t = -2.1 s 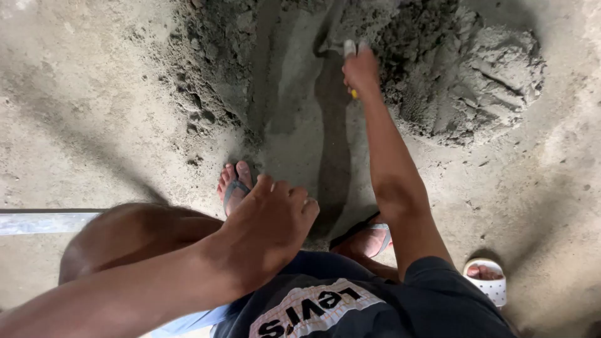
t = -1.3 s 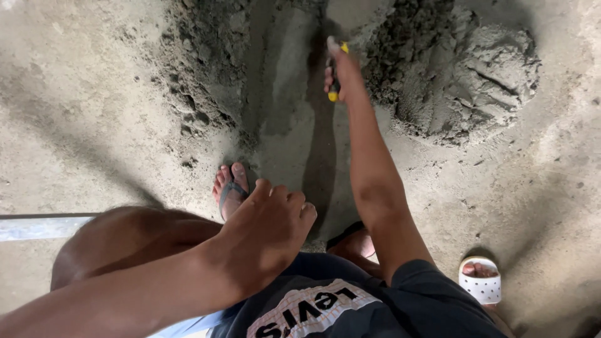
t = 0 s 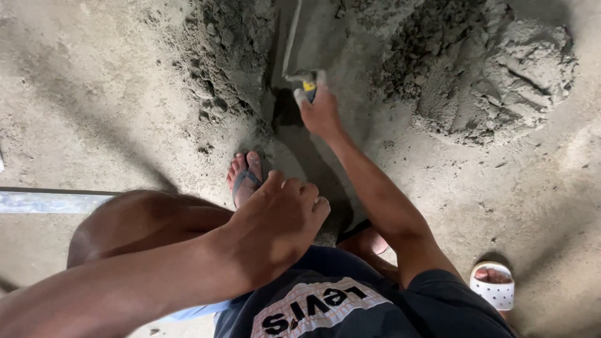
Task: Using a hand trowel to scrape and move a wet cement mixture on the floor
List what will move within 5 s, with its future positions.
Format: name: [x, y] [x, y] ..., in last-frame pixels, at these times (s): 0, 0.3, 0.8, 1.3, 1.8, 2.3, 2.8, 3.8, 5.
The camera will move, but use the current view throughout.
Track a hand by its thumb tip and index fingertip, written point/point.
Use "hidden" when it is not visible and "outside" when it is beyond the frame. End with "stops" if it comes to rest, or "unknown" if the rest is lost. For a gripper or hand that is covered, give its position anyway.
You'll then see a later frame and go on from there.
hand trowel with yellow and black handle: [294, 64] [278, 75] [286, 39] [278, 76] [298, 34] [278, 71] [288, 38] [270, 80] [297, 7]
left hand: [302, 238]/[311, 220] [292, 226]/[303, 211] [295, 220]/[303, 198] [284, 201]/[290, 197] [297, 212]/[301, 209] [271, 196]/[284, 193] [300, 229]/[315, 196] [290, 204]/[304, 191] [291, 205]/[295, 197]
right hand: [299, 93]/[322, 71] [292, 101]/[304, 90] [304, 59]/[315, 46] [295, 95]/[306, 84] [317, 58]/[328, 39] [297, 96]/[304, 78] [300, 66]/[310, 50] [291, 105]/[301, 86] [314, 28]/[324, 14]

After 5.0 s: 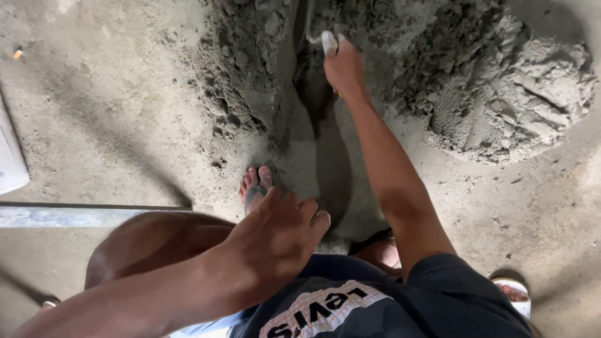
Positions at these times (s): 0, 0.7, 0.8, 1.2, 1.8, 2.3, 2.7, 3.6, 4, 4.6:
hand trowel with yellow and black handle: [314, 30] [305, 30] [319, 20] [308, 28] [329, 66] [310, 79] [321, 74] [347, 11] [301, 57] [339, 23]
left hand: [311, 239]/[314, 230] [296, 219]/[306, 210] [306, 234]/[311, 225] [298, 220]/[307, 214] [316, 225]/[313, 225] [313, 227]/[314, 226] [320, 248]/[323, 246] [313, 253]/[322, 238] [316, 231]/[316, 228] [323, 243]/[325, 232]
right hand: [330, 50]/[340, 35] [322, 48]/[334, 32] [335, 27]/[334, 34] [324, 42]/[327, 44] [345, 80]/[349, 76] [330, 87]/[327, 86] [347, 81]/[341, 91] [360, 19]/[352, 34] [320, 69]/[317, 60] [361, 30]/[367, 19]

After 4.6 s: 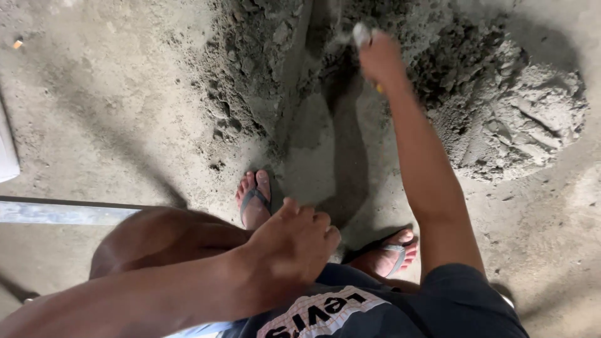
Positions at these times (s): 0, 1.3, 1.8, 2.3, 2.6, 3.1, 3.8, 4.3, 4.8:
hand trowel with yellow and black handle: [344, 34] [306, 81] [307, 66] [311, 58] [309, 42] [331, 33] [382, 42] [331, 127] [398, 25]
left hand: [320, 254]/[323, 243] [323, 271]/[331, 263] [289, 245]/[299, 237] [313, 240]/[319, 231] [299, 224]/[308, 206] [318, 233]/[317, 235] [316, 251]/[320, 246] [324, 254]/[327, 239] [321, 269]/[325, 252]
right hand: [365, 42]/[371, 31] [320, 101]/[327, 89] [322, 78]/[319, 86] [333, 72]/[334, 59] [326, 51]/[328, 42] [356, 46]/[351, 46] [365, 40]/[368, 21] [351, 127]/[366, 138] [403, 29]/[408, 30]

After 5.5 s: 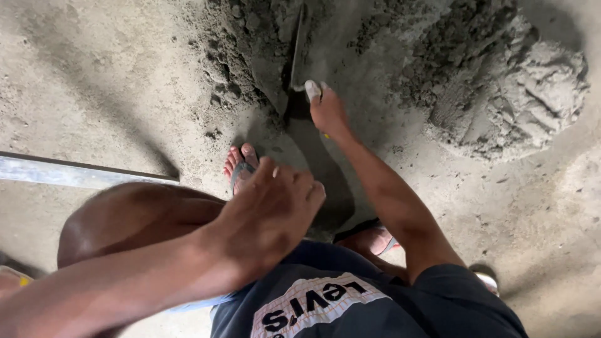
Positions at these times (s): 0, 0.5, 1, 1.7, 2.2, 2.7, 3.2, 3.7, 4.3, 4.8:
hand trowel with yellow and black handle: [299, 75] [316, 29] [310, 38] [316, 39] [320, 10] [313, 38] [345, 7] [301, 91] [297, 78] [300, 79]
left hand: [302, 214]/[308, 204] [299, 198]/[303, 190] [294, 179]/[302, 171] [299, 181]/[302, 177] [300, 176]/[307, 169] [298, 176]/[313, 161] [316, 208]/[321, 196] [308, 209]/[313, 205] [295, 184]/[299, 180] [331, 216]/[337, 209]
right hand: [313, 96]/[322, 84] [332, 43]/[325, 47] [325, 52]/[327, 43] [335, 59]/[326, 55] [335, 24]/[329, 31] [328, 60]/[326, 64] [361, 16]/[372, 6] [318, 110]/[310, 115] [312, 100]/[319, 89] [318, 101]/[324, 87]

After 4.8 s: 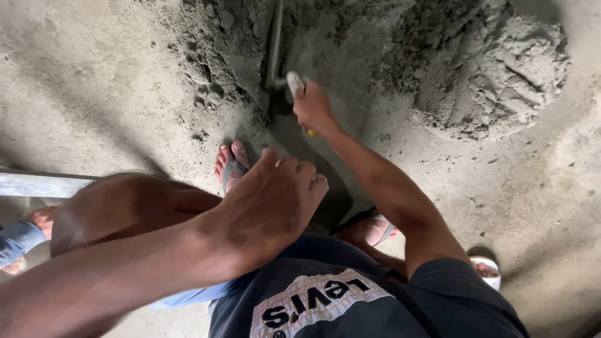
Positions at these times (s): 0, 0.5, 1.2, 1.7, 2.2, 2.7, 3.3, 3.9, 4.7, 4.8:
hand trowel with yellow and black handle: [277, 71] [275, 77] [285, 94] [267, 106] [273, 111] [283, 89] [299, 140] [350, 33] [418, 3] [404, 10]
left hand: [305, 199]/[312, 192] [267, 178]/[276, 174] [268, 188]/[274, 178] [262, 181]/[271, 173] [267, 179]/[277, 174] [251, 180]/[269, 158] [266, 188]/[271, 188] [259, 196]/[279, 174] [278, 186]/[291, 182] [286, 188]/[299, 177]
right hand: [296, 91]/[302, 78] [291, 96]/[298, 83] [300, 103]/[302, 124] [278, 122]/[291, 115] [289, 123]/[292, 137] [300, 99]/[305, 88] [310, 139]/[321, 154] [355, 30]/[376, 44] [404, 34]/[418, 33] [409, 22]/[420, 23]

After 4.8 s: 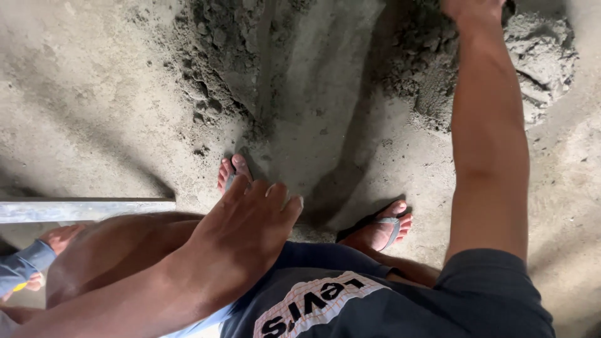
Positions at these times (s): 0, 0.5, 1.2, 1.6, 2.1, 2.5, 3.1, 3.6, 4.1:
hand trowel with yellow and black handle: [395, 20] [302, 74] [348, 37] [268, 80] [281, 31] [272, 52] [280, 46] [278, 19] [282, 31]
left hand: [279, 222]/[292, 209] [286, 208]/[286, 212] [282, 214]/[280, 211] [284, 213]/[286, 209] [283, 219]/[292, 205] [270, 205]/[279, 192] [278, 218]/[288, 186] [251, 199]/[264, 179] [261, 197]/[275, 176]
right hand: [401, 31]/[414, 30] [320, 71]/[328, 66] [355, 44]/[349, 43] [288, 103]/[295, 86] [301, 47]/[297, 50] [287, 68]/[288, 61] [297, 65]/[298, 75] [293, 26]/[293, 37] [304, 44]/[305, 36]

